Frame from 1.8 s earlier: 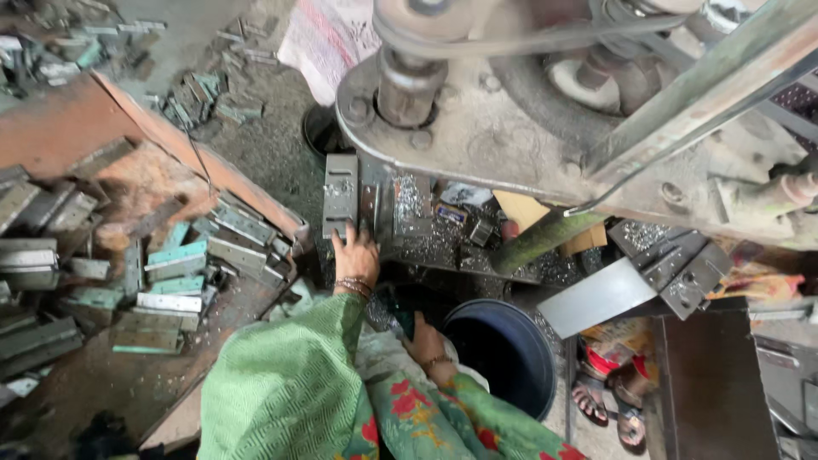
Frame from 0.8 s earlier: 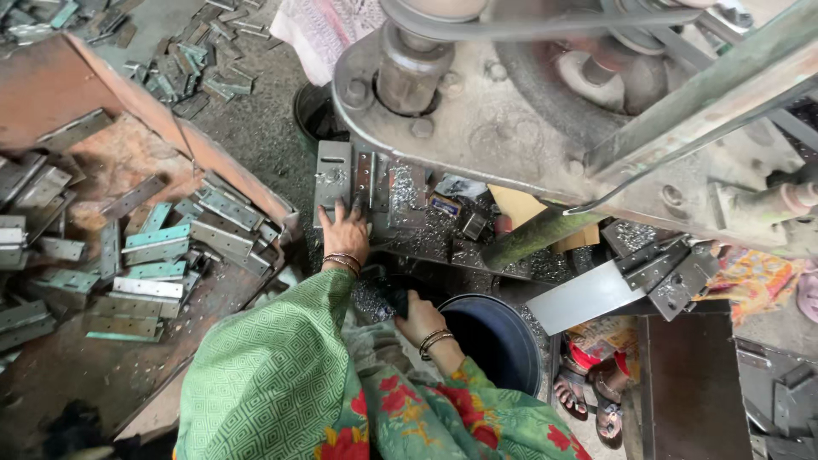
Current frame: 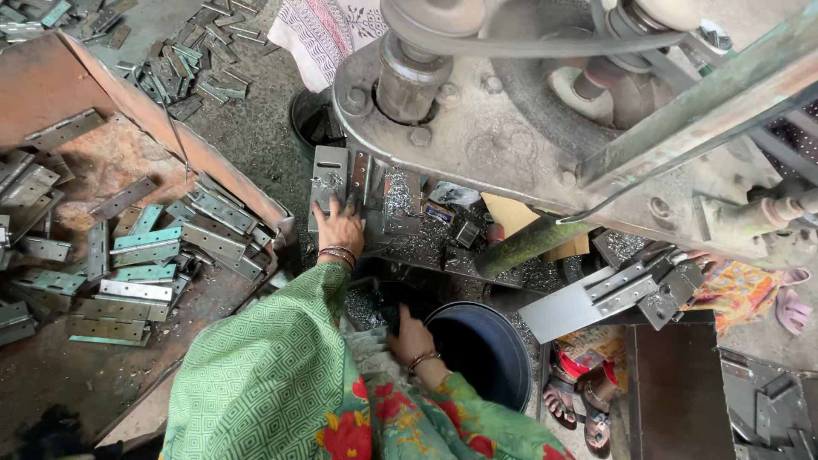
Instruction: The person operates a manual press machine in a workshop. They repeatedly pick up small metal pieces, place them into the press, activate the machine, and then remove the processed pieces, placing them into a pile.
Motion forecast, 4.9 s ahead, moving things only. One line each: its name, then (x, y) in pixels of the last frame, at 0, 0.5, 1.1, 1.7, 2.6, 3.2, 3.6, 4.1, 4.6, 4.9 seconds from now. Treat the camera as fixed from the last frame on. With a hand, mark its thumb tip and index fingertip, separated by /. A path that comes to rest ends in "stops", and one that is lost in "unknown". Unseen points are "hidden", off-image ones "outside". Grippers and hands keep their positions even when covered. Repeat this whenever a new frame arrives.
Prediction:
olive-grey metal hinge leaf: (107, 330) (107, 330) (107, 330) (107, 330) (107, 330) (95, 327) (86, 321) (85, 317) (102, 306) (288, 233)
press lever with green wrapped handle: (390, 316) (389, 316) (390, 318) (386, 324) (402, 306) (404, 310) (406, 310) (404, 308) (383, 305) (387, 297)
left hand: (358, 221)/(353, 214) (356, 220)/(349, 208) (356, 212)/(350, 203) (358, 210)/(350, 201) (164, 333)/(123, 331) (149, 327)/(135, 304) (126, 316)/(81, 309) (131, 325)/(92, 310) (136, 315)/(143, 302) (284, 255)/(299, 236)
right hand: (387, 336)/(403, 305) (387, 333)/(400, 304) (385, 337)/(401, 303) (381, 340)/(401, 309) (403, 324)/(413, 296) (401, 326)/(416, 295) (405, 327)/(418, 297) (404, 326)/(417, 298) (385, 325)/(396, 294) (390, 321)/(402, 298)

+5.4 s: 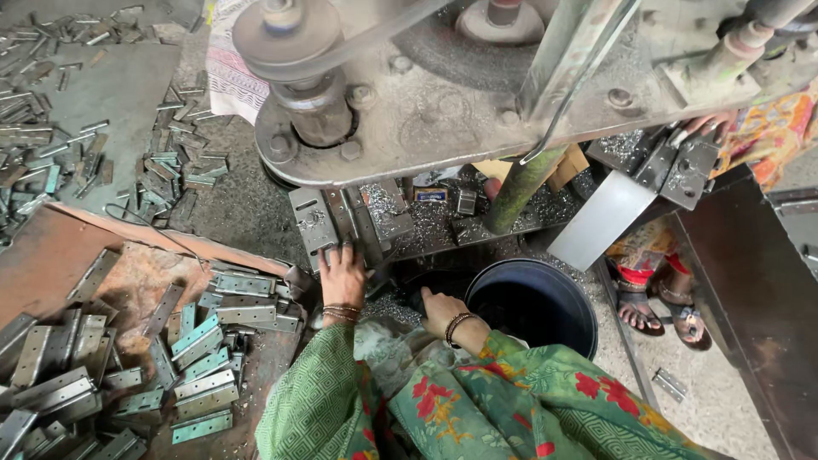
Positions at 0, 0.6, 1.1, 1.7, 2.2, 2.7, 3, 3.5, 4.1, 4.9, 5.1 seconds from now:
olive-grey metal hinge leaf: (354, 245) (352, 243) (347, 224) (350, 217) (346, 212) (343, 210) (341, 210) (348, 246) (391, 248) (352, 227) (352, 227)
press lever with green wrapped handle: (417, 300) (425, 323) (426, 319) (427, 313) (424, 311) (423, 320) (417, 309) (418, 307) (424, 305) (417, 302) (423, 314)
left hand: (357, 269)/(356, 246) (369, 263)/(356, 247) (358, 243)/(348, 228) (369, 247)/(351, 227) (367, 244)/(349, 228) (354, 232)/(342, 211) (355, 244)/(342, 228) (360, 278)/(356, 260) (349, 258)/(350, 244) (376, 262)/(360, 249) (374, 261)/(359, 247)
right hand: (425, 322)/(426, 293) (433, 338)/(434, 303) (429, 335)/(434, 299) (434, 335)/(436, 300) (434, 333)/(434, 298) (429, 338)/(435, 304) (427, 332)/(428, 298) (425, 326)/(428, 293) (412, 258)/(417, 246) (428, 331)/(427, 290) (429, 331)/(430, 295)

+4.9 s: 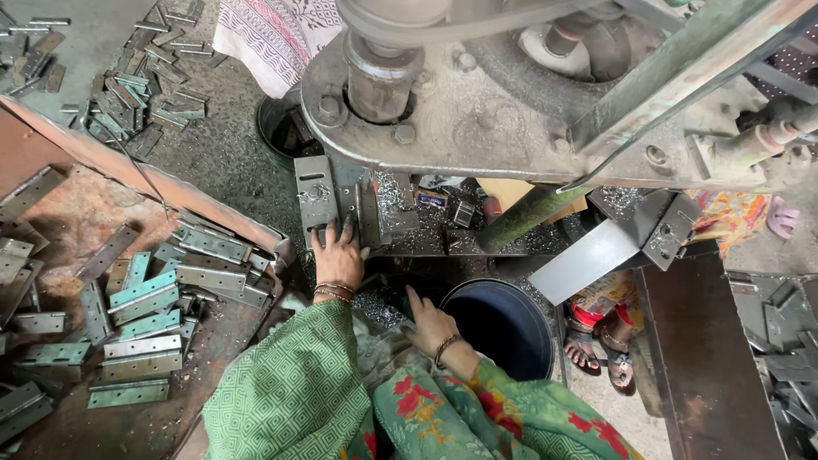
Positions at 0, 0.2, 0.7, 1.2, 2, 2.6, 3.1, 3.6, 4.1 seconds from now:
olive-grey metal hinge leaf: (350, 212) (351, 212) (351, 212) (353, 210) (351, 194) (352, 187) (347, 182) stops
press lever with green wrapped handle: (403, 300) (405, 313) (408, 309) (408, 310) (408, 306) (412, 313) (409, 326) (407, 304) (414, 311)
left hand: (368, 252)/(354, 236) (367, 251)/(353, 234) (368, 251)/(353, 237) (367, 245)/(353, 233) (369, 244)/(355, 226) (366, 239)/(354, 215) (361, 226)/(345, 211) (242, 266)/(227, 256) (179, 347)/(153, 339)

